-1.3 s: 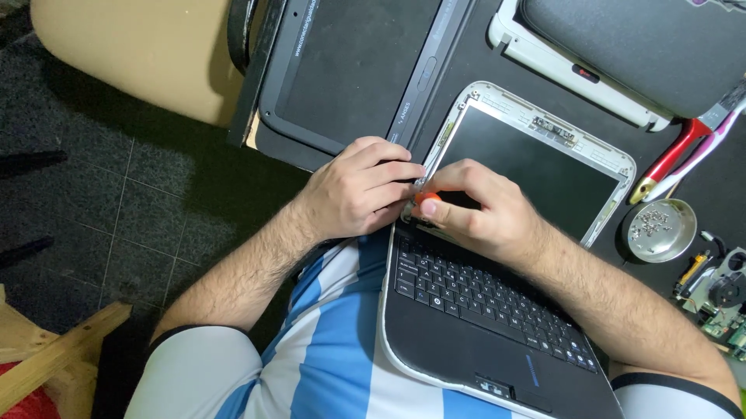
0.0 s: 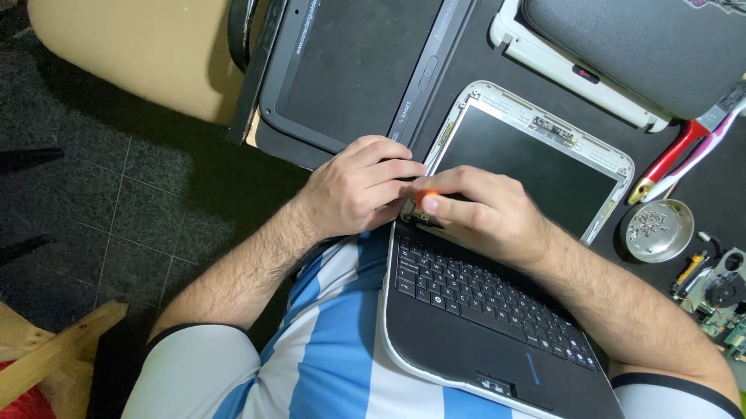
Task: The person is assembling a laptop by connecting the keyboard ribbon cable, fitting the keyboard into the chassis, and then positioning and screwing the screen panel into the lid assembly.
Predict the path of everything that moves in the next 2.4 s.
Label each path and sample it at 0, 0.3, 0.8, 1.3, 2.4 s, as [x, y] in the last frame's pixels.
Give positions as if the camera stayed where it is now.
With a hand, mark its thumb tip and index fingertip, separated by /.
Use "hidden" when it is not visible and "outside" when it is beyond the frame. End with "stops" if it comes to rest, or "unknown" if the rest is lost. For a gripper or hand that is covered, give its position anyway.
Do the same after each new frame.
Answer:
right hand: [427, 205]/[423, 203] [423, 206]/[425, 201] [427, 204]/[429, 198] [432, 200]/[436, 190] [427, 203]/[425, 197]

